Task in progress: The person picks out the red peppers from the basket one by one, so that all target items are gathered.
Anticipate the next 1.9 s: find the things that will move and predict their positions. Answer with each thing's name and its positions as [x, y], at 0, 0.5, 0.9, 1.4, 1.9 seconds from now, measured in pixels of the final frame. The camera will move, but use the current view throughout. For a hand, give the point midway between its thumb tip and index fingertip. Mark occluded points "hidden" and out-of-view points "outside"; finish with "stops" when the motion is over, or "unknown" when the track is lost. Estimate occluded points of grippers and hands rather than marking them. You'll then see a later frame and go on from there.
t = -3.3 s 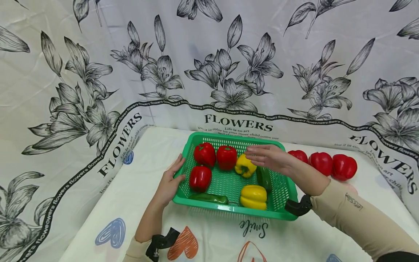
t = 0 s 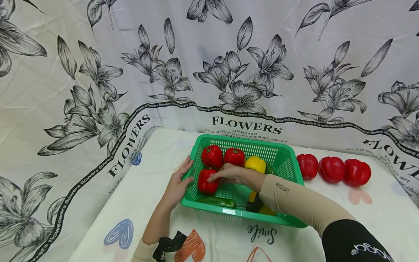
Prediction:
red bell pepper: [208, 182] [211, 181] [213, 178] [221, 174] [236, 174]
right hand: [208, 180] [212, 178] [211, 177] [221, 168] [235, 168]

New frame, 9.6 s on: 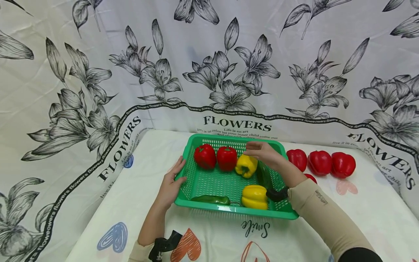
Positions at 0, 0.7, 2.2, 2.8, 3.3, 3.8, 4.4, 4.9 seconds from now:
red bell pepper: [227, 159] [227, 159] [224, 159] [230, 158] [240, 161] [252, 163] [268, 165] [284, 168]
right hand: [242, 148] [226, 155] [223, 156] [230, 154] [240, 154] [254, 154] [272, 156] [287, 162]

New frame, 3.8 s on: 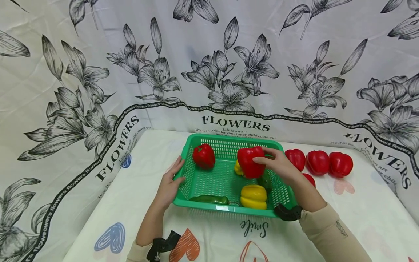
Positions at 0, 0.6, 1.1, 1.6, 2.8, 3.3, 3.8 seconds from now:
red bell pepper: [251, 162] [267, 165] [283, 167] [296, 174] hidden hidden [328, 181]
right hand: [253, 154] [271, 156] [286, 162] [298, 166] unknown

